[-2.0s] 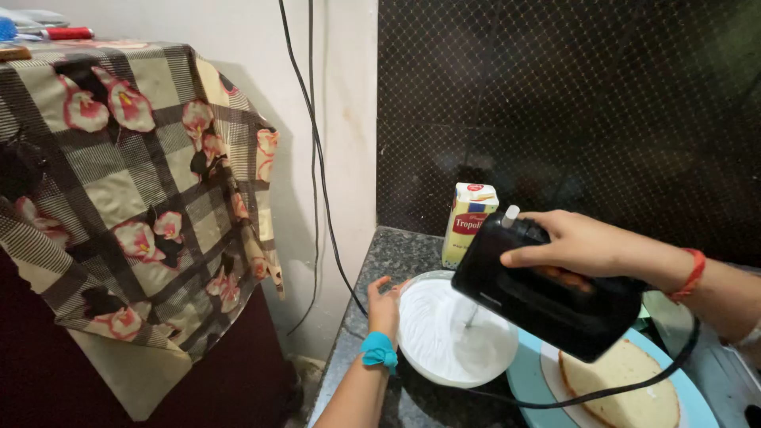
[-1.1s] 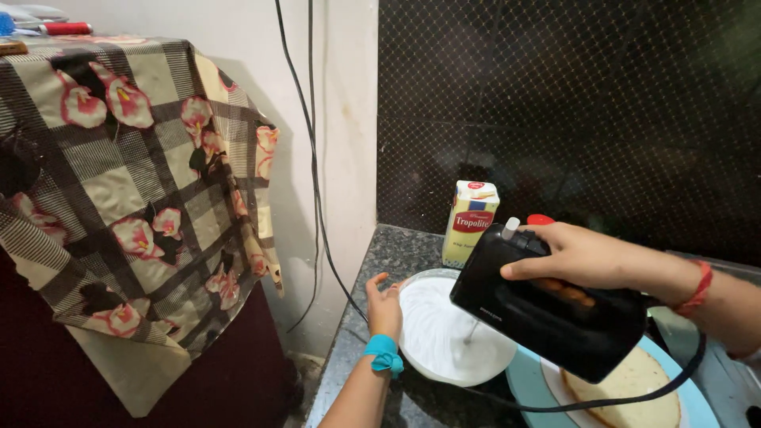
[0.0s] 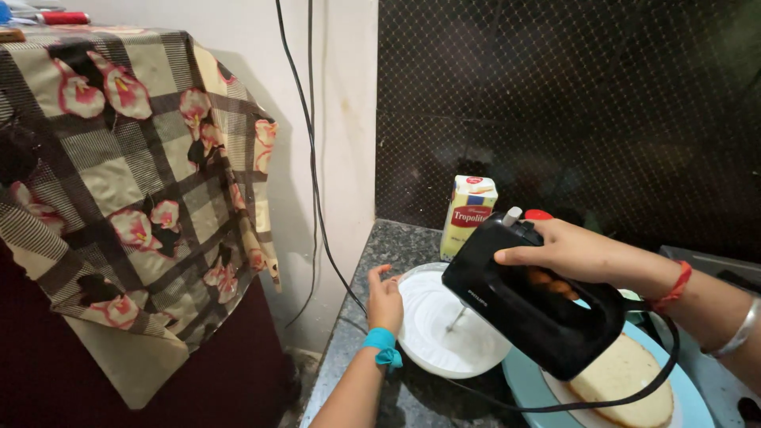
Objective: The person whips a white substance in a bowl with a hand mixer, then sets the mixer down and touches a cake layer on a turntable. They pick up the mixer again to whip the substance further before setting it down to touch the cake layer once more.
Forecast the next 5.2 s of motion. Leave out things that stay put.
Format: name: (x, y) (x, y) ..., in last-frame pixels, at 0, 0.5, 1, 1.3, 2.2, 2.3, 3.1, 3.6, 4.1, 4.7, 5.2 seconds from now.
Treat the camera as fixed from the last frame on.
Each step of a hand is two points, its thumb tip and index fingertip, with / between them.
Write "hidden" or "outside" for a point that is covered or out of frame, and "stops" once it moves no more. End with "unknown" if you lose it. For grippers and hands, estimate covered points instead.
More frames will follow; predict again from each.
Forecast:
black electric hand mixer: (531, 297) (544, 304) (512, 285) (518, 288) (540, 294) (528, 290) (558, 309) (534, 278) (508, 265) (564, 282) (525, 249)
left hand: (389, 282)/(386, 267) (390, 283)/(388, 269) (392, 280)/(390, 267) (392, 280)/(392, 269) (393, 282)/(393, 271) (392, 282)/(392, 271) (392, 282)/(391, 270) (382, 299)/(399, 302) (381, 262)/(390, 271) (389, 258)/(398, 272) (399, 266)/(400, 278)
right hand: (495, 254)/(514, 260) (511, 262)/(541, 280) (476, 243)/(485, 246) (481, 248)/(487, 248) (503, 252)/(534, 266) (494, 250)/(524, 265) (514, 262)/(551, 282) (500, 232)/(504, 228) (477, 227)/(485, 233) (522, 244)/(527, 242) (490, 211)/(499, 208)

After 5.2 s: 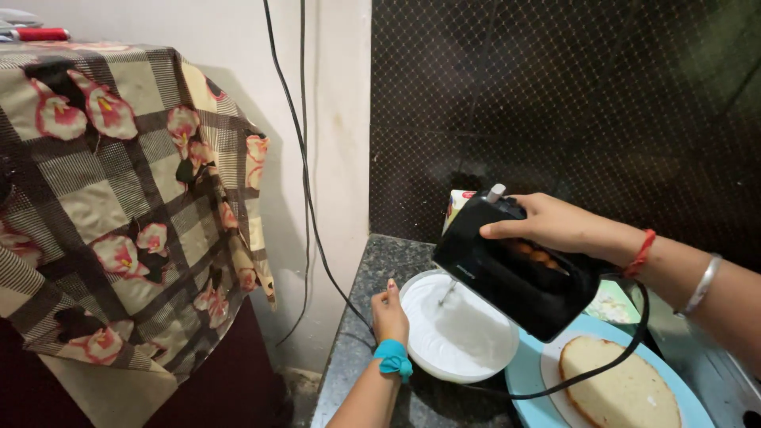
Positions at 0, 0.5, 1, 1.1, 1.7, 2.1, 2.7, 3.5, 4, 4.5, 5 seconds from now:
black electric hand mixer: (516, 267) (532, 294) (540, 304) (534, 303) (512, 295) (540, 313) (523, 300) (521, 305) (540, 326) (524, 306) (509, 319)
left hand: (391, 284)/(392, 295) (397, 268)/(394, 277) (402, 276)/(396, 279) (402, 276)/(396, 279) (401, 274)/(393, 276) (399, 276)/(393, 277) (397, 277)/(392, 277) (390, 274)/(385, 272) (508, 272)/(493, 266) (552, 310)/(525, 297) (530, 320)/(518, 266)
right hand: (481, 230)/(489, 226) (488, 259)/(506, 265) (509, 266)/(533, 280) (502, 264)/(530, 279) (476, 255)/(491, 262) (505, 272)/(533, 290) (485, 256)/(509, 265) (482, 254)/(499, 264) (492, 238)/(503, 284) (509, 236)/(494, 233) (547, 233)/(526, 247)

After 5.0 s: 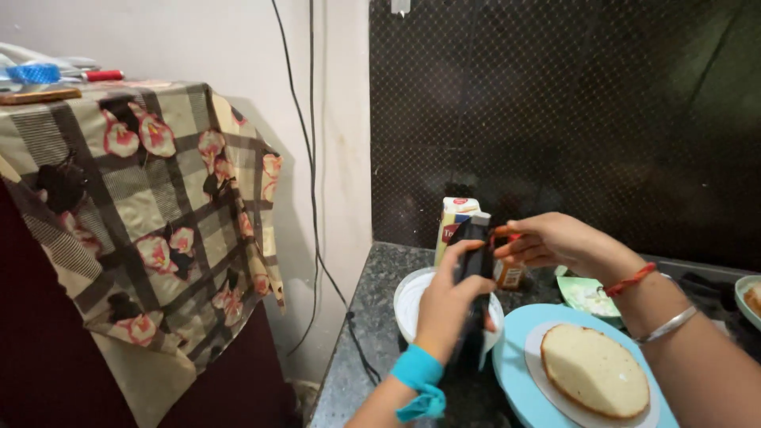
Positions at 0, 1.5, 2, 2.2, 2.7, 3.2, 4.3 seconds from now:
black electric hand mixer: (473, 285) (446, 286) (459, 279) (429, 280) (453, 282) (453, 272) (432, 265)
left hand: (488, 284)/(481, 245) (431, 255)/(452, 240) (445, 253)/(462, 241) (411, 252)/(435, 239) (440, 256)/(460, 241) (443, 238)/(466, 227) (415, 230)/(439, 218)
right hand: (518, 224)/(502, 239) (505, 334)/(518, 301) stops

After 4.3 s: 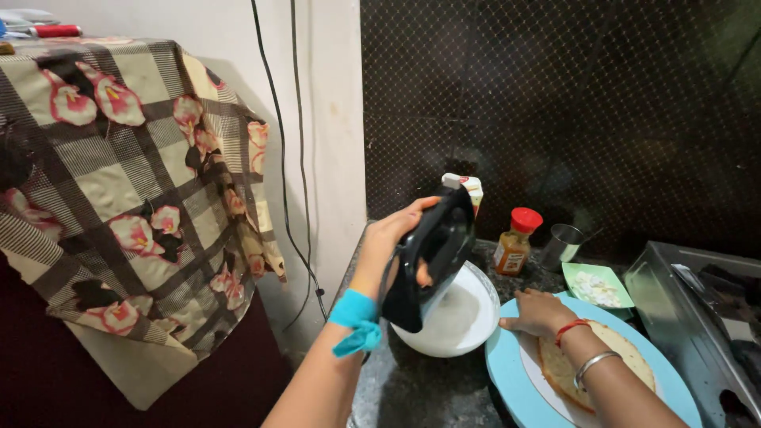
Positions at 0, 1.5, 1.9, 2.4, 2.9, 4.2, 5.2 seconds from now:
black electric hand mixer: (428, 259) (490, 287) (500, 271) (459, 254) (509, 276) (481, 250) (494, 269)
left hand: (409, 219)/(438, 205) (387, 228)/(392, 230) (376, 276)/(380, 267) (378, 277)/(382, 267) (374, 276)/(383, 264) stops
right hand: (502, 323)/(520, 290) (465, 243)/(488, 254) (469, 227)/(489, 239) (428, 213)/(450, 225) (468, 238)/(498, 244) (449, 224)/(465, 224) (462, 233)/(485, 239)

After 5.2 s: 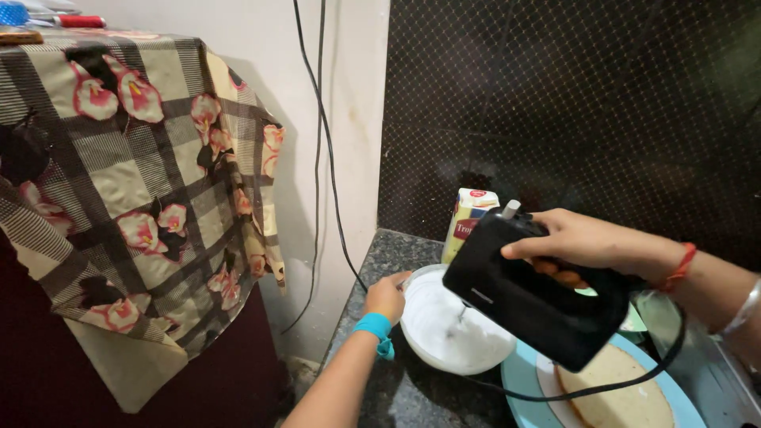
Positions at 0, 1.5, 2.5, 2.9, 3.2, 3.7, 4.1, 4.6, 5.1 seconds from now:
black electric hand mixer: (535, 290) (554, 289) (543, 296) (519, 285) (516, 286) (551, 305) (538, 299) (518, 287) (535, 298)
right hand: (504, 251)/(524, 259) (511, 253)/(531, 256) (507, 255)/(529, 263) (488, 241)/(505, 253) (487, 246)/(495, 244) (519, 260)/(533, 271) (507, 257)/(522, 264) (491, 245)/(499, 251) (504, 255)/(522, 264)

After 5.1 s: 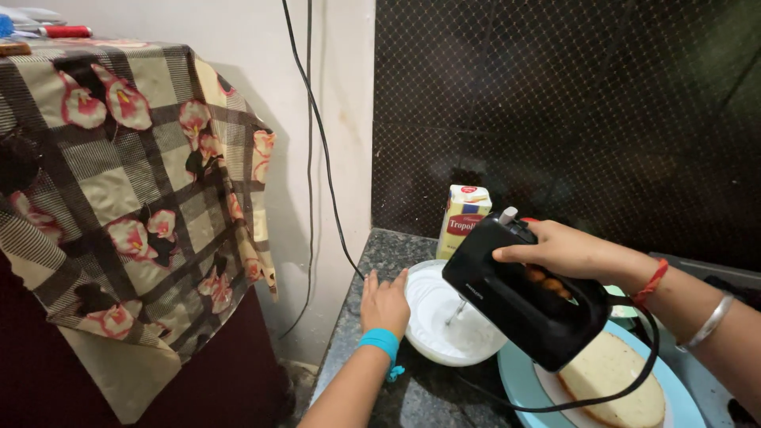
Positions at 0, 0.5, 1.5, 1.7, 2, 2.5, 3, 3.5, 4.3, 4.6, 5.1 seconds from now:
black electric hand mixer: (527, 294) (531, 294) (492, 292) (509, 300) (501, 289) (497, 291) (534, 287) (514, 277) (520, 263) (528, 277) (554, 274)
left hand: (395, 289)/(403, 268) (397, 289)/(403, 269) (395, 290)/(398, 270) (397, 288)/(399, 269) (398, 290)/(401, 270) (398, 289)/(400, 268) (400, 288)/(404, 268) (414, 263)/(422, 249) (419, 273)/(421, 276) (423, 254)/(421, 256) (413, 269)/(414, 267)
right hand: (496, 252)/(513, 260) (498, 253)/(512, 261) (466, 250)/(478, 255) (477, 250)/(500, 267) (471, 245)/(491, 255) (467, 246)/(488, 260) (498, 241)/(522, 254) (492, 233)/(506, 246) (499, 227)/(515, 237) (506, 240)/(510, 244) (524, 239)/(544, 249)

